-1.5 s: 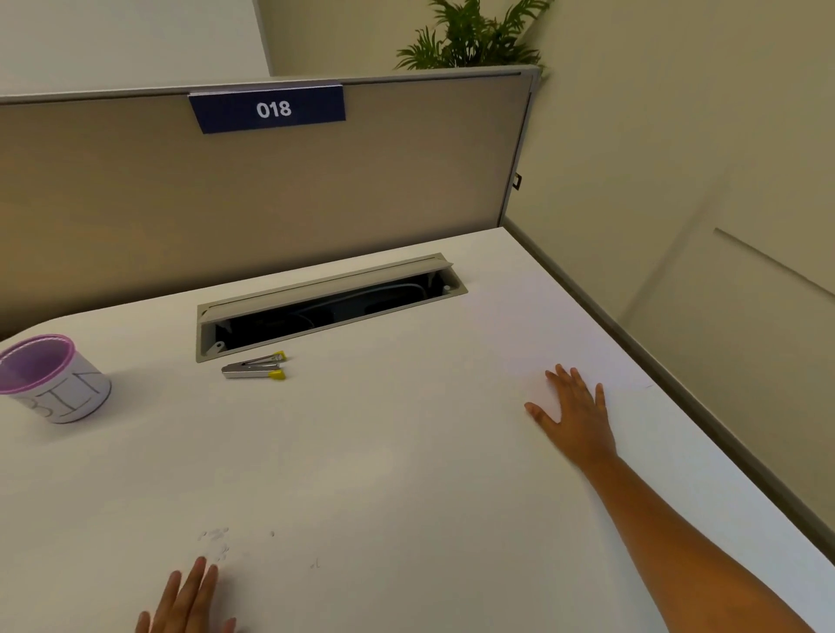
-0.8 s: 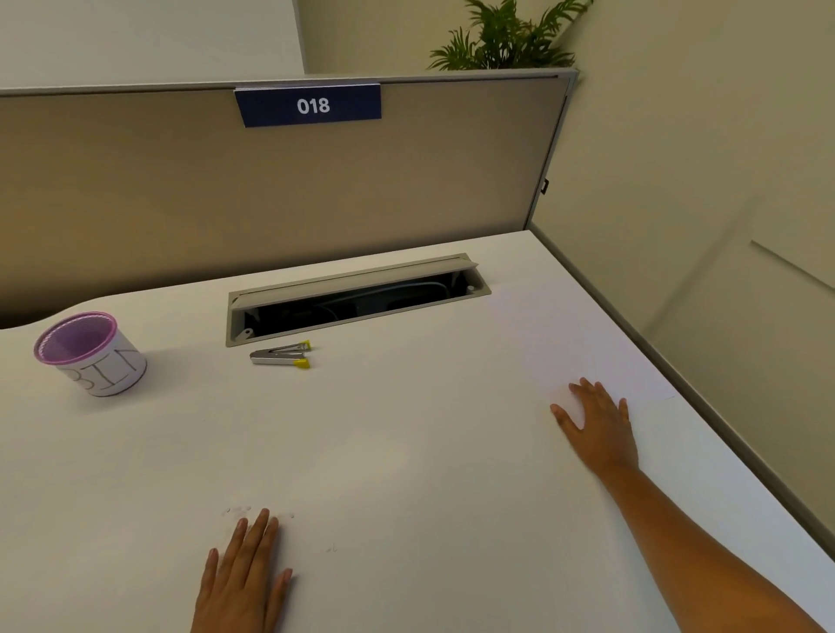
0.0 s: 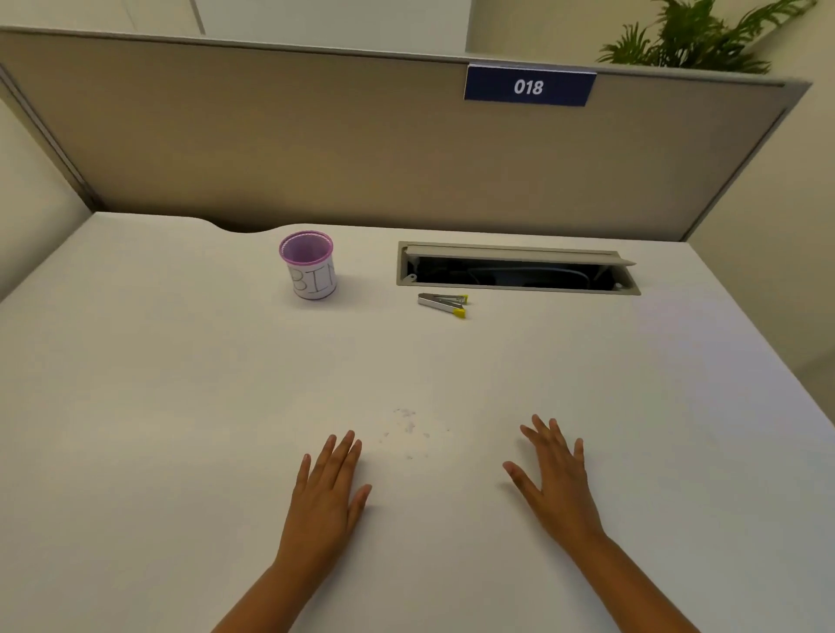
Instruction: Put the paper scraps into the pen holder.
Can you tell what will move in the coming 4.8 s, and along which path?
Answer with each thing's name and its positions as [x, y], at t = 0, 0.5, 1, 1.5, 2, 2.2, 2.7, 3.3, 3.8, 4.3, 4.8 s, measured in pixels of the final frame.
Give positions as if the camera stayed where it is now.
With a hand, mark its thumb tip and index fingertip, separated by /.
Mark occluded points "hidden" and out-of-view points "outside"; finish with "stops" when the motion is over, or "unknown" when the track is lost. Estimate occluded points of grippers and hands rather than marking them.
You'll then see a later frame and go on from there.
purple cup labelled BIN: [309, 265] [309, 265] [309, 265] [309, 265] [309, 265] [309, 265] [309, 265] [309, 265] [309, 265] [316, 269] [324, 345]
pinch of tiny paper scraps: [406, 420] [406, 420] [406, 420] [406, 420] [406, 420] [406, 420] [387, 408] [398, 409] [398, 410] [404, 408] [370, 345]
left hand: [362, 474]/[354, 444] [286, 494]/[290, 467] [288, 496]/[295, 453] [286, 491]/[295, 452] [285, 490]/[295, 453] [286, 491]/[295, 455] [284, 489]/[296, 453] [277, 406]/[282, 373] [305, 289]/[292, 248] [302, 275]/[300, 268] [306, 361]/[304, 350]
right hand: [509, 465]/[519, 425] [410, 480]/[468, 432] [363, 452]/[428, 418] [338, 454]/[415, 434] [339, 430]/[404, 399] [368, 432]/[407, 404] [375, 413]/[381, 394] [387, 412]/[390, 393] [387, 406]/[391, 390] [392, 399]/[401, 388] [355, 338]/[369, 334]

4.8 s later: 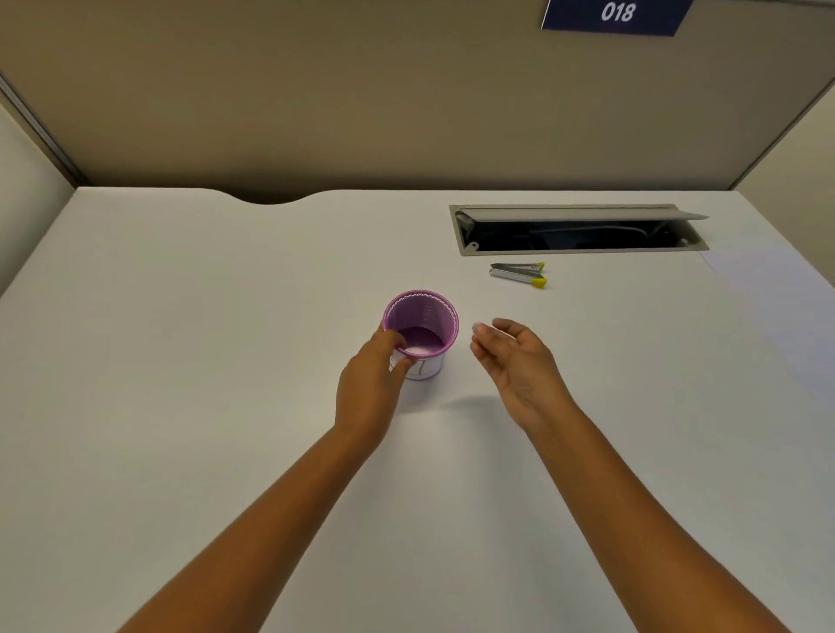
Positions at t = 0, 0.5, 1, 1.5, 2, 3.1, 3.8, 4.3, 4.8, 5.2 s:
pinch of tiny paper scraps: [476, 330] [440, 320] [424, 347] stops
pinch of tiny paper scraps: hidden hidden hidden hidden [477, 401] [506, 367] [434, 311] [434, 351] hidden hidden
left hand: [412, 355]/[408, 343] [406, 370]/[384, 319] [385, 425]/[388, 395] stops
right hand: [478, 326]/[491, 319] [437, 311]/[453, 287] [497, 420]/[530, 390] [466, 426]/[500, 375] [481, 410]/[484, 378] [507, 363]/[519, 356] [434, 310]/[435, 297] [433, 310]/[431, 279] [504, 379]/[524, 351] [451, 446]/[505, 400]

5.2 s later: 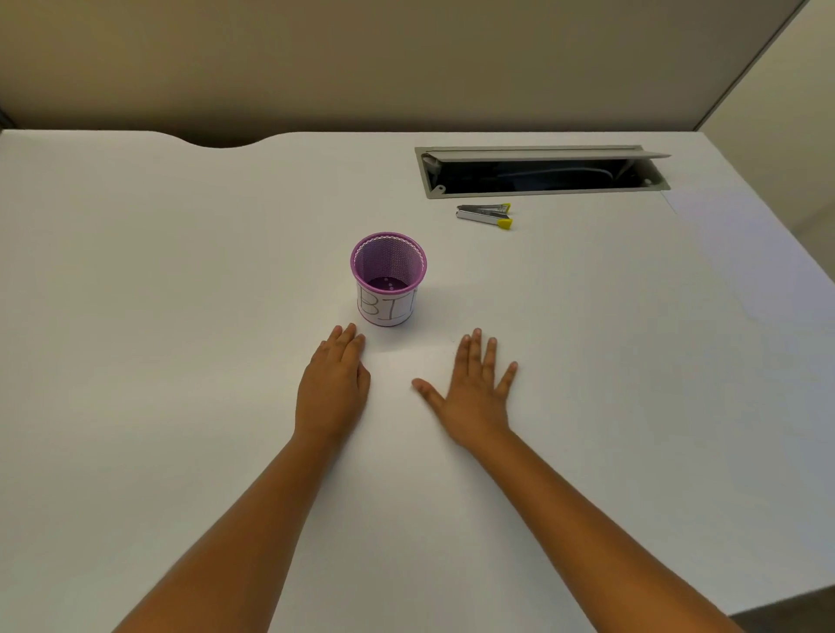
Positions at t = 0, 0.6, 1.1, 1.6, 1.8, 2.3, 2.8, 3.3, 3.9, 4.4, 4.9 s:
tiny paper scrap: hidden [444, 345] [444, 345] [449, 336] [467, 310] [405, 243] [389, 250] hidden hidden hidden hidden
right hand: [418, 378]/[470, 334] [440, 365]/[456, 326] [440, 343]/[443, 332] [449, 333]/[447, 334] [466, 308]/[463, 312] [400, 237]/[403, 241] [393, 237]/[392, 246] [460, 375]/[506, 343] [446, 342]/[463, 327] [453, 331]/[455, 332] [441, 258]/[434, 265]

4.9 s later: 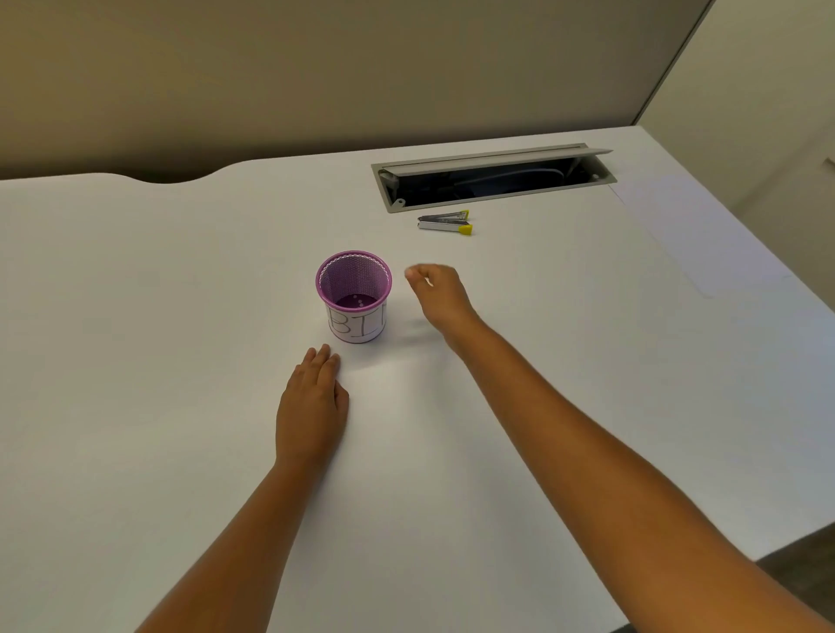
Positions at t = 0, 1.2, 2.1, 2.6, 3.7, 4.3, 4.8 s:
right hand: [405, 270]/[399, 278] [435, 351]/[456, 319] [427, 345]/[428, 343] [428, 311]/[425, 315] [455, 350]/[492, 313] [411, 375]/[408, 363] [431, 375]/[420, 377]

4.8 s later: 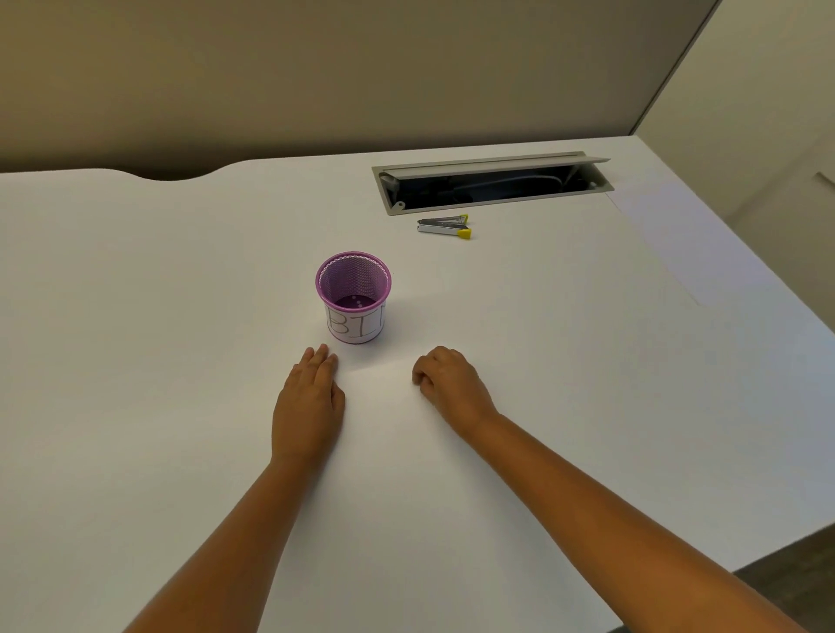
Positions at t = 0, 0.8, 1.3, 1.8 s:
purple cup labelled BIN: [354, 298] [354, 298] [353, 269] [308, 229]
pinch of tiny paper scraps: [357, 303] [357, 303] [352, 277] hidden
left hand: [328, 385]/[330, 356] [317, 375]/[313, 337] [329, 286]/[325, 258] [287, 250]/[277, 224]
right hand: [429, 376]/[418, 378] [423, 275]/[404, 266] [374, 300]/[376, 260] [338, 250]/[332, 213]

